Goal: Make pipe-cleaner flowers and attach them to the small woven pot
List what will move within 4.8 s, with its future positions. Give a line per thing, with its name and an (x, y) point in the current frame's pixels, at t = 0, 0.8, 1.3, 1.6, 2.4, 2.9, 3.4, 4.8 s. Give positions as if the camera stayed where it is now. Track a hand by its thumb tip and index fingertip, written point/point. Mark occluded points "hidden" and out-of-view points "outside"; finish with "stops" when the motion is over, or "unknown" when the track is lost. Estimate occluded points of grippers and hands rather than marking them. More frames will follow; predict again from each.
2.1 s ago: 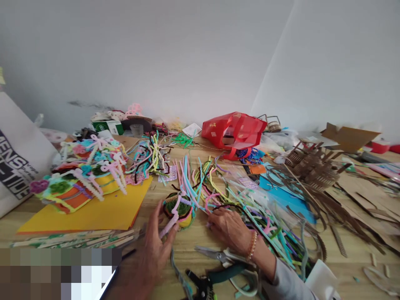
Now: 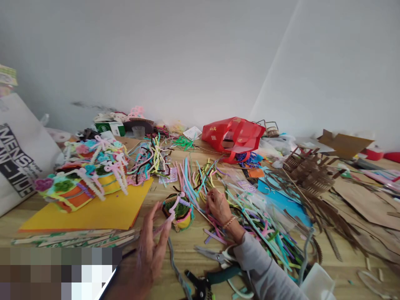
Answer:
light blue pipe cleaner: hidden hidden (229, 195) (200, 299) (182, 296) outside outside outside
left hand: (169, 221)/(159, 204) (158, 221)/(155, 203) (164, 230)/(170, 213) (181, 225)/(196, 233) (204, 251)/(202, 258) (199, 248)/(200, 255) (199, 248)/(199, 251) (195, 243)/(195, 253)
right hand: (208, 196)/(206, 197) (247, 242)/(245, 250) (298, 250)/(292, 246) outside (211, 253)/(206, 253) (201, 246)/(204, 244) (201, 237)/(203, 237) (200, 234)/(204, 247)

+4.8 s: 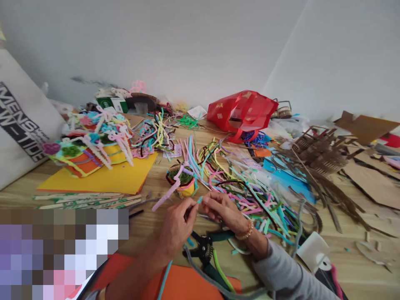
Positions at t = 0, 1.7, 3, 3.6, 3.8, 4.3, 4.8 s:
light blue pipe cleaner: (171, 260) (196, 240) (194, 185) (161, 192) (153, 194) (152, 235) (192, 214)
left hand: (197, 207)/(197, 215) (201, 204)/(195, 205) (199, 208)/(197, 213) (194, 209)/(203, 210) (194, 207)/(203, 208) (199, 209)/(201, 210) (203, 205)/(199, 214)
right hand: (202, 199)/(206, 211) (202, 214)/(197, 212) (204, 202)/(202, 205) (205, 205)/(195, 203) (205, 205)/(196, 203) (206, 205)/(200, 202) (203, 204)/(198, 204)

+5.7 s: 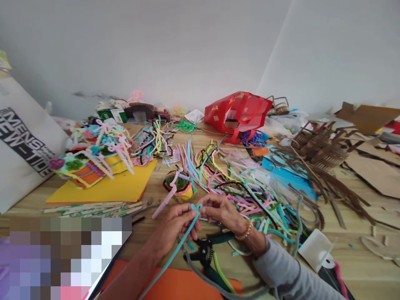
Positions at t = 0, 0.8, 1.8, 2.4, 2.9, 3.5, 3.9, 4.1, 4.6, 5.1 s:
light blue pipe cleaner: (181, 242) (199, 213) (176, 241) (177, 241) (191, 241) (197, 237) (209, 194) (194, 190) (196, 208) (193, 208)
left hand: (199, 211)/(201, 219) (195, 216)/(197, 224) (202, 211)/(199, 218) (201, 215)/(198, 226) (200, 213)/(202, 217) (193, 207)/(190, 207) (199, 210)/(198, 215) (196, 213)/(199, 218) (192, 211)/(197, 214) (193, 210)/(194, 216)
right hand: (199, 211)/(197, 210) (198, 207)/(203, 217) (200, 207)/(203, 212) (201, 210)/(201, 213) (199, 206)/(200, 209) (198, 225)/(190, 223) (202, 207)/(199, 209) (203, 205)/(200, 208) (200, 210)/(197, 211) (199, 210)/(198, 210)

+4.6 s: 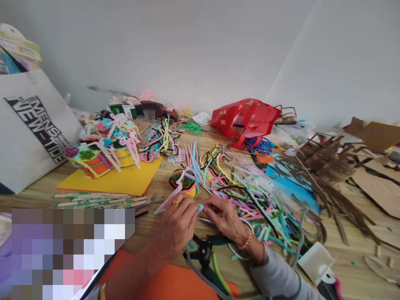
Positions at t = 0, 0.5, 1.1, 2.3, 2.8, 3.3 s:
light blue pipe cleaner: (200, 208) (197, 206) (190, 223) (190, 222) (204, 215) (188, 225)
left hand: (196, 209)/(200, 213) (197, 209)/(197, 215) (202, 212)/(199, 222) (199, 208)/(195, 221) (196, 214)/(200, 217) (202, 216)/(197, 227)
right hand: (204, 209)/(200, 210) (203, 209)/(201, 210) (203, 208)/(203, 211) (204, 208)/(204, 210) (202, 207)/(205, 218) (203, 212)/(203, 218)

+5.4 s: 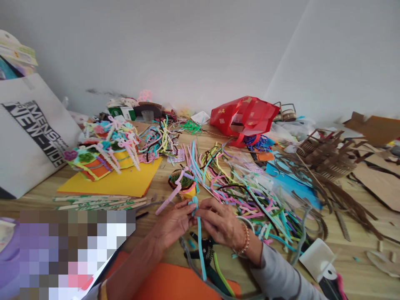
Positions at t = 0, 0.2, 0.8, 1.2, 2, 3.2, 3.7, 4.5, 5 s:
light blue pipe cleaner: (199, 223) (199, 223) (199, 217) (201, 218) (203, 212) (206, 207) (204, 211) (207, 212) (207, 207)
right hand: (203, 220)/(194, 216) (203, 221)/(194, 217) (203, 219)/(196, 215) (202, 206)/(202, 212) (205, 202)/(204, 206) (209, 207)/(206, 204) (207, 211)/(202, 211) (208, 215)/(202, 214) (208, 209)/(205, 210)

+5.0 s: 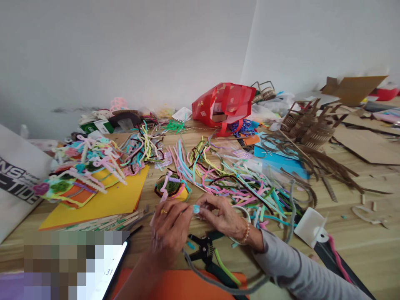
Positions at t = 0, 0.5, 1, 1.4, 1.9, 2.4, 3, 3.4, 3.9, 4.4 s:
light blue pipe cleaner: (196, 209) (193, 212) (192, 210) (198, 214) (191, 214) (190, 214) (189, 211) (188, 212) (189, 209) (196, 214)
left hand: (189, 211)/(196, 210) (195, 211)/(193, 219) (195, 212)/(193, 217) (192, 213)/(198, 215) (196, 214)/(192, 222) (196, 213)/(195, 215) (190, 208)/(189, 205) (189, 209)/(189, 207) (194, 212)/(192, 213) (189, 215)/(197, 216)
right hand: (198, 210)/(195, 212) (198, 210)/(197, 213) (198, 202)/(200, 210) (196, 207)/(201, 218) (197, 212)/(197, 218) (194, 211)/(197, 213) (195, 220)/(189, 217) (195, 224)/(189, 223) (197, 215)/(194, 214) (200, 211)/(192, 213)

